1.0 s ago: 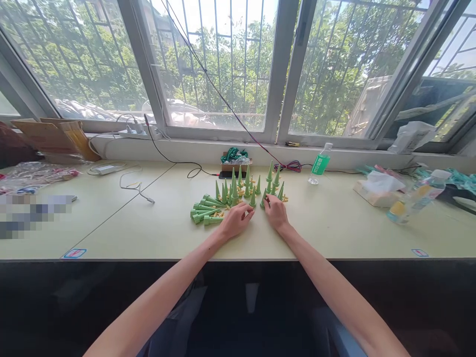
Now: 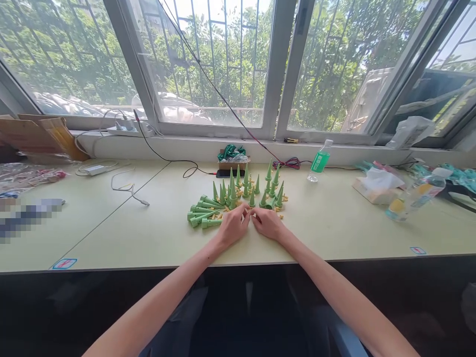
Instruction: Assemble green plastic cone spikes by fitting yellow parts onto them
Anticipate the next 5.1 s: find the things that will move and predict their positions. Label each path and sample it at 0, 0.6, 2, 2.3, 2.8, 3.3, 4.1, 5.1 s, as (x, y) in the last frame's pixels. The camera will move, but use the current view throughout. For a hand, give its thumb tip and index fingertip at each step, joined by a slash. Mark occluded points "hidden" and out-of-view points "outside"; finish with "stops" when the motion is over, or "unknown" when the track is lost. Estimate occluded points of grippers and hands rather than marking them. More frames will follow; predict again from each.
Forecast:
left hand: (250, 213)/(251, 211) (229, 201)/(231, 202) (211, 164)/(208, 157) (214, 206)/(217, 205) (231, 216)/(226, 219) (238, 224)/(227, 223) (234, 215)/(230, 218) (199, 202)/(196, 203)
right hand: (254, 217)/(251, 217) (254, 220)/(251, 222) (254, 219)/(251, 221) (254, 218)/(251, 219) (251, 222)/(249, 221) (252, 218)/(254, 222) (268, 205)/(272, 203) (262, 209)/(261, 212)

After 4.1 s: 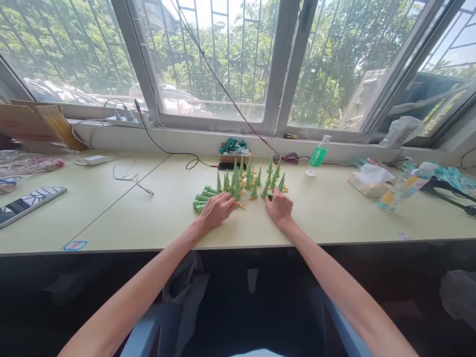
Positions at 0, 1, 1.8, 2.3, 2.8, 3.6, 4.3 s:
green plastic cone spike: hidden hidden (212, 200) (213, 196) (218, 195) (222, 194) (206, 180)
left hand: (236, 203)/(233, 206) (202, 191)/(199, 193) (211, 199)/(204, 197) (213, 196)/(208, 194) (221, 195)/(216, 194) (228, 195)/(225, 192) (200, 184)/(199, 189)
right hand: (268, 196)/(273, 194) (263, 199)/(262, 202) (259, 203)/(260, 208) stops

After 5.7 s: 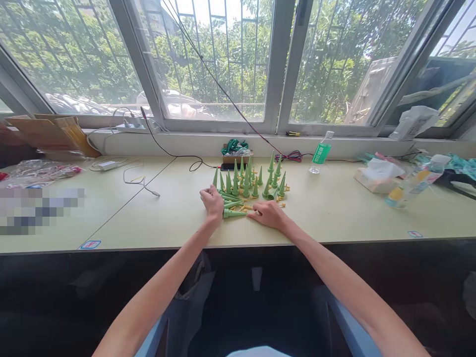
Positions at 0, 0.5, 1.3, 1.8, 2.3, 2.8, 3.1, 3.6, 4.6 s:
green plastic cone spike: (215, 180) (255, 190) (259, 205) (247, 196) (253, 199) (254, 198) (255, 197) (250, 195) (249, 198)
small yellow plastic valve: (248, 210) hidden hidden hidden hidden hidden hidden (255, 198) (253, 196)
left hand: (209, 184)/(211, 191) (248, 195)/(245, 192) (259, 210)/(260, 208) (250, 199)/(248, 200) (256, 204)/(252, 209) (259, 205)/(251, 211) (259, 204)/(252, 211) (252, 198)/(250, 202) (254, 200)/(256, 199)
right hand: (249, 214)/(258, 216) (251, 210)/(258, 214) (262, 204)/(257, 204) (258, 205)/(251, 198) (259, 208)/(252, 208) (266, 209)/(256, 209) (265, 208)/(257, 210) (261, 199)/(257, 199) (263, 196)/(259, 197)

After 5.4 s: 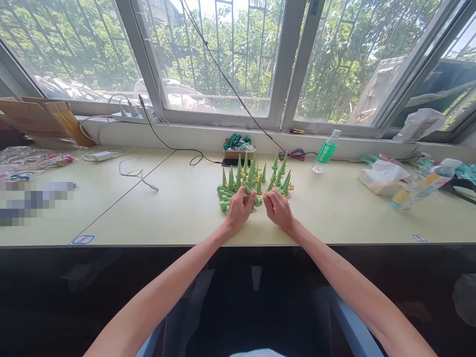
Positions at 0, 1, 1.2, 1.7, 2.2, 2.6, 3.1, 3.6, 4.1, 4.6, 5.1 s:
small yellow plastic valve: (262, 196) (263, 198) (264, 197) (275, 187) (266, 195) (263, 195) (262, 197) (262, 196) (262, 199) stops
left hand: (256, 194)/(249, 199) (261, 200)/(258, 200) (262, 203)/(262, 201) (264, 208)/(260, 210) (260, 200)/(261, 201) (257, 195)/(259, 198) (257, 195)/(259, 199) (259, 198)/(261, 200) (263, 206)/(263, 201) (265, 207)/(260, 203) (264, 207)/(260, 204)
right hand: (265, 199)/(264, 201) (266, 197)/(264, 201) (268, 195)/(265, 198) (279, 189)/(276, 194) (270, 197)/(265, 199) (269, 198)/(264, 198) (267, 199)/(263, 200) (266, 199)/(263, 200) (266, 200)/(262, 201) (264, 202)/(262, 205) (264, 201)/(263, 208)

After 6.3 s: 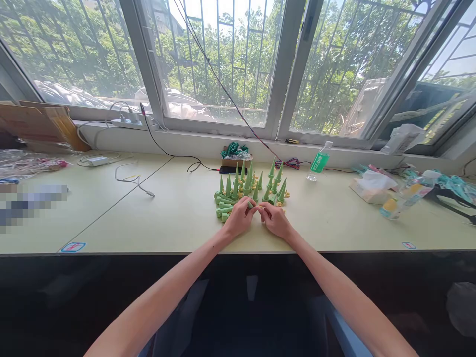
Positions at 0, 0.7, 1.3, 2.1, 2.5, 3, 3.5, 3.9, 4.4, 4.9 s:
green plastic cone spike: (251, 206) (252, 207) (253, 207) (257, 206) (257, 206) (257, 204) (258, 204) (258, 201) stops
left hand: (256, 207)/(256, 210) (257, 209)/(259, 210) (253, 213)/(261, 209) (255, 203)/(256, 194) (257, 208)/(259, 196) (256, 209)/(258, 196) (257, 209)/(259, 197) (257, 208)/(257, 197) (258, 205)/(256, 208) (260, 209)/(258, 207)
right hand: (260, 210)/(256, 210) (262, 209)/(263, 217) (262, 207)/(265, 217) (266, 205)/(265, 210) (266, 205)/(265, 209) (267, 205)/(269, 214) (267, 204)/(271, 216) (268, 204)/(268, 214) stops

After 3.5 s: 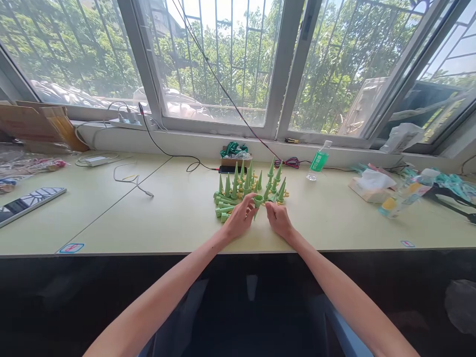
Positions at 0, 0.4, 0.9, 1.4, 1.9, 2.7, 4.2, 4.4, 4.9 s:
left hand: (256, 209)/(259, 196) (256, 207)/(257, 196) (257, 205)/(256, 207) (260, 209)/(258, 207) (259, 209)/(259, 207) (255, 205)/(257, 197) (261, 210)/(260, 208) (259, 208)/(261, 205) (253, 202)/(254, 210)

